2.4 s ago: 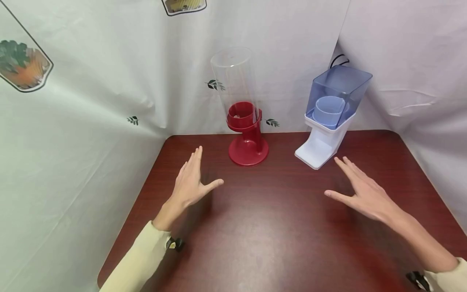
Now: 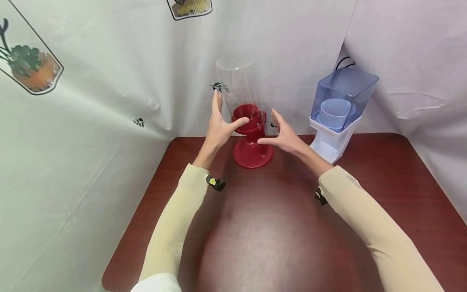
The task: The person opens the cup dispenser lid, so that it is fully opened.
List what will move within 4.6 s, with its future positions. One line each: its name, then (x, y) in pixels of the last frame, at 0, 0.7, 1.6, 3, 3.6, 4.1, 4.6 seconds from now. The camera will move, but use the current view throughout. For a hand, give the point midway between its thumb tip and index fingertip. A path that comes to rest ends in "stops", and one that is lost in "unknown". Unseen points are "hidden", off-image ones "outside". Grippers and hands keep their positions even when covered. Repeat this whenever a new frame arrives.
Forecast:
clear plastic dispenser tube cover: (242, 90) (242, 90) (243, 91) (254, 102) (259, 109) (262, 114) (265, 118)
red cup dispenser base: (251, 137) (251, 137) (251, 138) (260, 151) (264, 157) (266, 162) (268, 167)
left hand: (228, 101) (232, 95) (235, 97) (246, 110) (250, 117) (253, 123) (256, 128)
right hand: (263, 123) (256, 119) (255, 119) (266, 133) (274, 140) (279, 146) (284, 151)

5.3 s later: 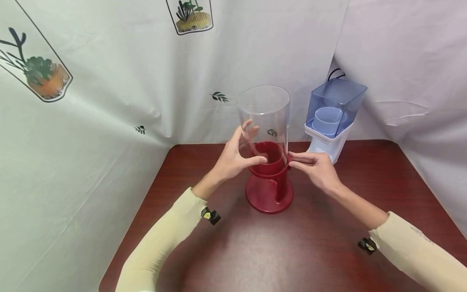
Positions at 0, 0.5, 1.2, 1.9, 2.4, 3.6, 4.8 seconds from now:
left hand: (257, 138) (257, 140) (249, 121) (254, 96) (264, 90) (272, 98) (273, 98)
right hand: (288, 159) (290, 162) (289, 155) (278, 159) (274, 162) stops

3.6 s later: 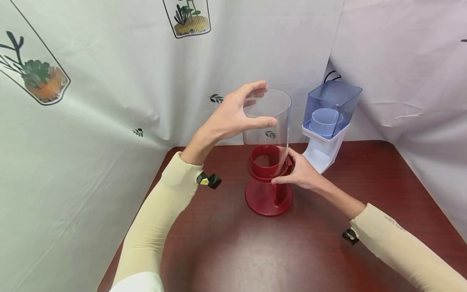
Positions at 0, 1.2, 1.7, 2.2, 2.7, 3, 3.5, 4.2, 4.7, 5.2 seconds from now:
clear plastic dispenser tube cover: (267, 131) (267, 130) (266, 129) (267, 131) (266, 130) (267, 130) (265, 127) (250, 117) (226, 116) (211, 122)
left hand: (269, 99) (271, 99) (268, 94) (270, 98) (270, 97) (270, 97) (266, 91) (247, 75) (220, 72) (201, 82)

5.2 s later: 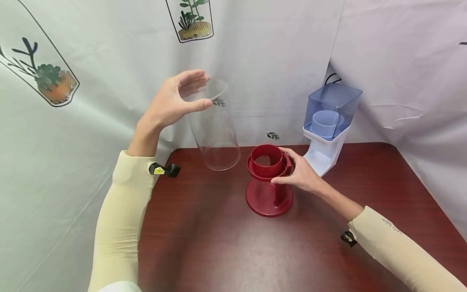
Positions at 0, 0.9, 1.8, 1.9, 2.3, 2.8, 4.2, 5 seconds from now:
clear plastic dispenser tube cover: (213, 123) (196, 144) (189, 155) (188, 155) (182, 156) (179, 159) hidden (180, 158)
red cup dispenser base: (269, 180) hidden (268, 180) (268, 180) (269, 180) (268, 180) (258, 171) (243, 160)
left hand: (204, 85) (187, 113) (177, 128) (175, 129) (169, 131) (166, 136) unknown

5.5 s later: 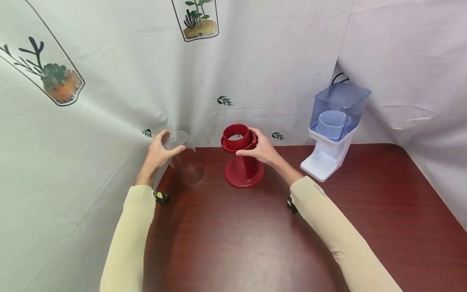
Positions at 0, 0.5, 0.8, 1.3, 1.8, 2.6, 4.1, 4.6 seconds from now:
clear plastic dispenser tube cover: (184, 158) (186, 154) (187, 153) stops
right hand: (239, 140) (237, 137) (236, 136) (235, 135) (235, 134) (236, 134) (243, 138) (263, 135)

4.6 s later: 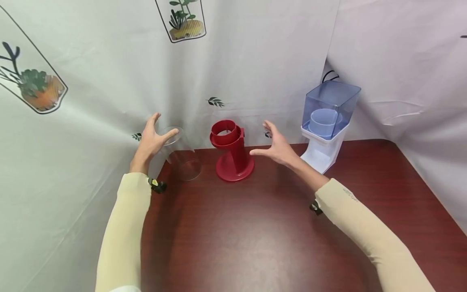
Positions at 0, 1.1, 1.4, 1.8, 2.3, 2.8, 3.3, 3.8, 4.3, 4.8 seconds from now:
left hand: (161, 120) (231, 85) (253, 86) (276, 89) (299, 92) (318, 94) (324, 97) stops
right hand: (255, 135) (320, 139) (341, 134) (353, 123) (349, 122) (337, 125) (335, 128) stops

